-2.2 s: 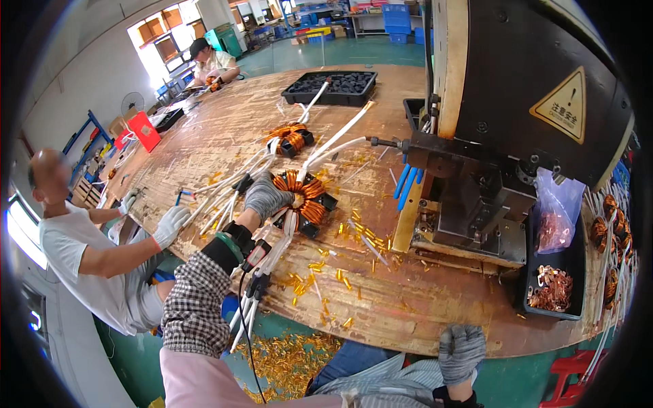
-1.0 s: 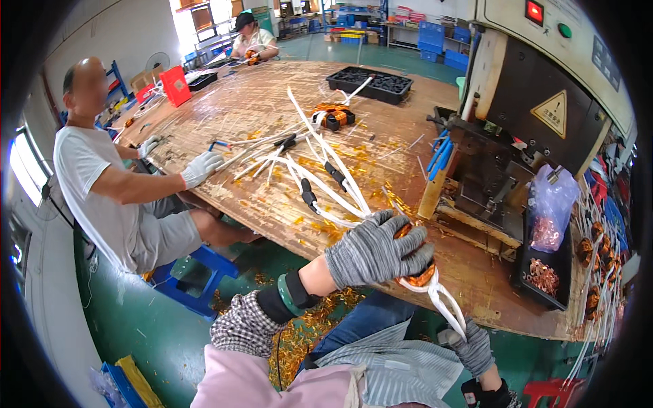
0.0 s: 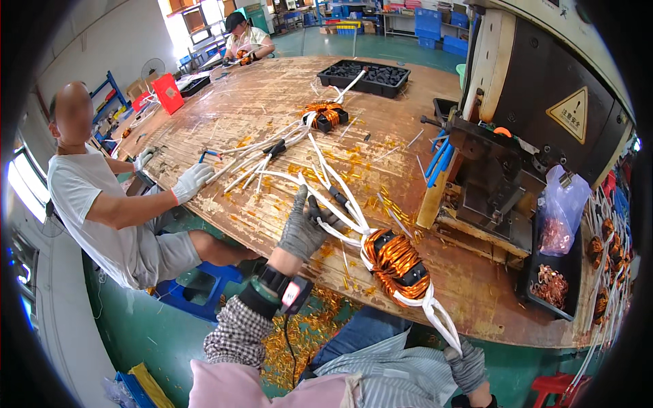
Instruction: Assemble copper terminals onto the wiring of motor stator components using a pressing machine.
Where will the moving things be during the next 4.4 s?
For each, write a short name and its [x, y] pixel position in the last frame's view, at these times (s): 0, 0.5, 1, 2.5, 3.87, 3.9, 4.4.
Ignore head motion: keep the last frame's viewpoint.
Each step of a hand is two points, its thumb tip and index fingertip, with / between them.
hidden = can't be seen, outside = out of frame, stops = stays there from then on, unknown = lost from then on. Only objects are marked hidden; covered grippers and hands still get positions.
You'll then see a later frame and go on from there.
copper-wound stator coil with white leads: [397, 265] [401, 276] [351, 193] [342, 186] [343, 178] [341, 178] [334, 175]
left hand: [300, 190]/[323, 201] [338, 152]/[355, 155] [300, 140]/[295, 145] [392, 224]/[394, 219] [403, 238]/[393, 217] [400, 237]/[384, 219] [393, 220]/[368, 211]
right hand: [445, 352]/[450, 343] [444, 358]/[455, 345] [428, 260]/[439, 261] [459, 284]/[448, 305] [446, 288]/[456, 300] [447, 287]/[456, 299] [458, 262]/[445, 282]

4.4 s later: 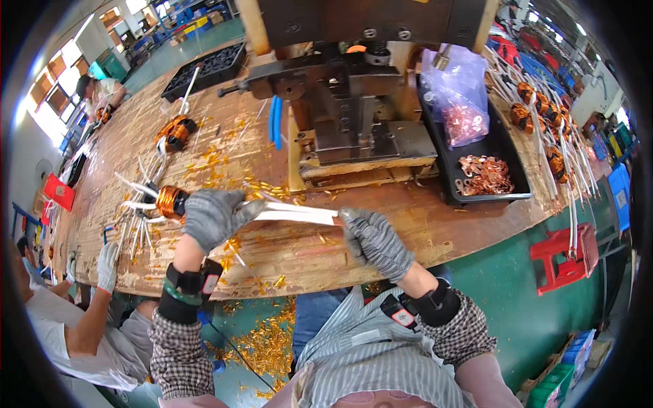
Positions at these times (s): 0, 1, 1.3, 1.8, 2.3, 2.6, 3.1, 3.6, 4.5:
copper-wound stator coil with white leads: [173, 203] [180, 207] [183, 209] [180, 210] [177, 210] [185, 215] [183, 206] [194, 191] [218, 184]
copper ring terminal: hidden hidden [395, 199] [344, 202] [346, 210] [337, 200] [358, 183] [365, 156] [360, 140]
left hand: [258, 206]/[234, 211] [335, 213]/[333, 204] [339, 208]/[339, 196] [328, 210]/[327, 196] [328, 212]/[327, 199] [285, 211]/[282, 197] [277, 194]/[270, 189] [296, 169]/[291, 168] [287, 152]/[280, 159]
right hand: [345, 211]/[345, 238] [468, 141]/[469, 137] [402, 209]/[394, 200] [356, 205]/[346, 194] [363, 213]/[350, 197] [350, 200]/[342, 191] [371, 182]/[367, 177] [379, 153]/[373, 148] [373, 131]/[365, 127]

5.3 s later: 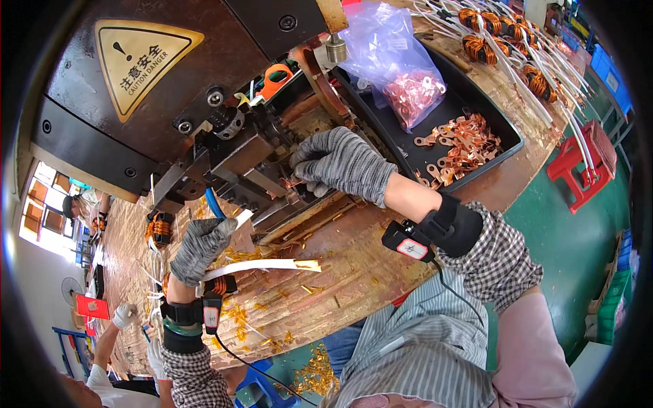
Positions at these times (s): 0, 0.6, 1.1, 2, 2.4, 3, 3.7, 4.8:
copper-wound stator coil with white leads: [199, 286] [197, 288] [187, 294] [190, 293] [191, 297] [190, 299] [189, 298] [184, 298]
copper ring terminal: [294, 181] [297, 177] [344, 227] [335, 231] [332, 235] [331, 233] [328, 236] [359, 264]
copper ring terminal: hidden hidden hidden hidden hidden [353, 270] [337, 275] [336, 241]
left hand: [233, 225]/[233, 237] [234, 226]/[236, 234] [267, 257]/[267, 252] [342, 288]/[339, 276] [332, 287]/[334, 263] [326, 276]/[324, 263] [324, 281]/[315, 263] [258, 287]/[253, 268]
right hand: [299, 169]/[296, 169] [379, 134]/[374, 134] [325, 306]/[330, 286] [456, 151]/[451, 142] [455, 121]/[448, 113] [365, 274]/[356, 265] [348, 275]/[340, 264] [343, 239]/[339, 231]

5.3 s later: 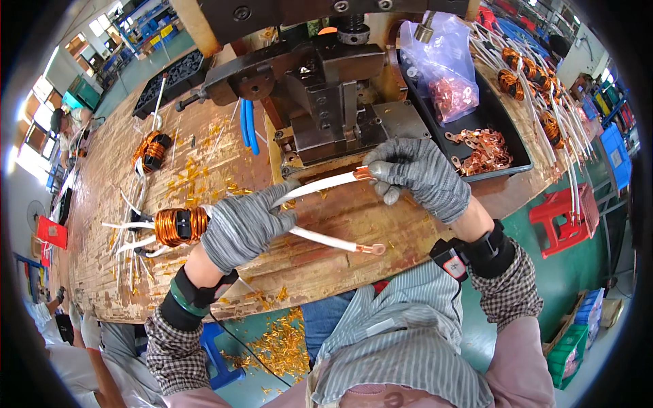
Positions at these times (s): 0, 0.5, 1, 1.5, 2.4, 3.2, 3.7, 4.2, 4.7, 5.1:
copper-wound stator coil with white leads: [183, 226] [182, 222] [171, 217] [180, 208] [229, 192] [218, 197] [196, 210] [184, 230] [203, 235] [207, 235]
copper ring terminal: [373, 249] [386, 221] [376, 190] [364, 175] [332, 163] [335, 162] [359, 209] [392, 263] [389, 256] [372, 273]
copper ring terminal: [364, 173] [367, 166] [346, 156] [350, 140] [347, 124] [336, 126] [361, 169] hidden hidden hidden
left hand: [281, 217]/[290, 194] [320, 191]/[304, 180] [295, 168]/[289, 168] [291, 160]/[287, 159] [271, 148]/[274, 148] [273, 148]/[273, 148] [291, 179]/[284, 182] [328, 228]/[317, 220] [259, 248]/[230, 204] [234, 246]/[205, 225]
right hand: [377, 167]/[371, 167] [379, 158]/[372, 154] [360, 152]/[353, 145] [373, 130]/[363, 119] [357, 115]/[351, 111] [391, 100]/[385, 100] [438, 146]/[426, 150] [378, 224]/[384, 232] [389, 230]/[395, 248] [389, 244]/[398, 260]

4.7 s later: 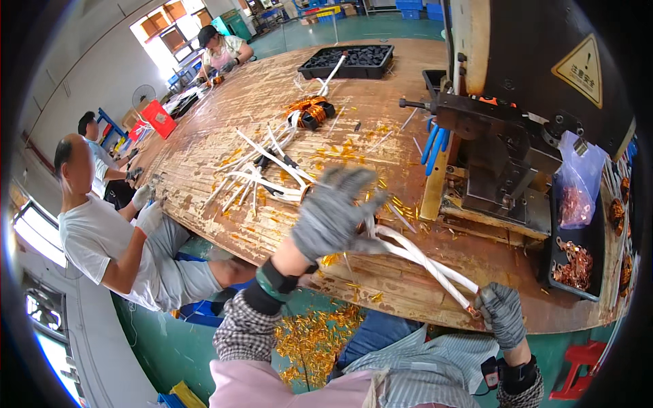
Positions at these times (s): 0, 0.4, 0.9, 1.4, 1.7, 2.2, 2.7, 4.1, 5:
copper-wound stator coil with white leads: [337, 209] [344, 211] [351, 205] [349, 207] [338, 232] [377, 332] [443, 366] outside hidden
left hand: [391, 249]/[394, 201] [368, 235]/[352, 204] [373, 214]/[359, 190] [252, 199]/[269, 197] [268, 173]/[289, 168] [260, 227]/[282, 206] [348, 322]/[369, 268] unknown
right hand: [486, 290]/[480, 307] [480, 301]/[476, 319] [389, 249]/[401, 231] [371, 250]/[383, 246] [366, 278]/[377, 266] [425, 367]/[426, 359] [475, 342]/[464, 337] unknown

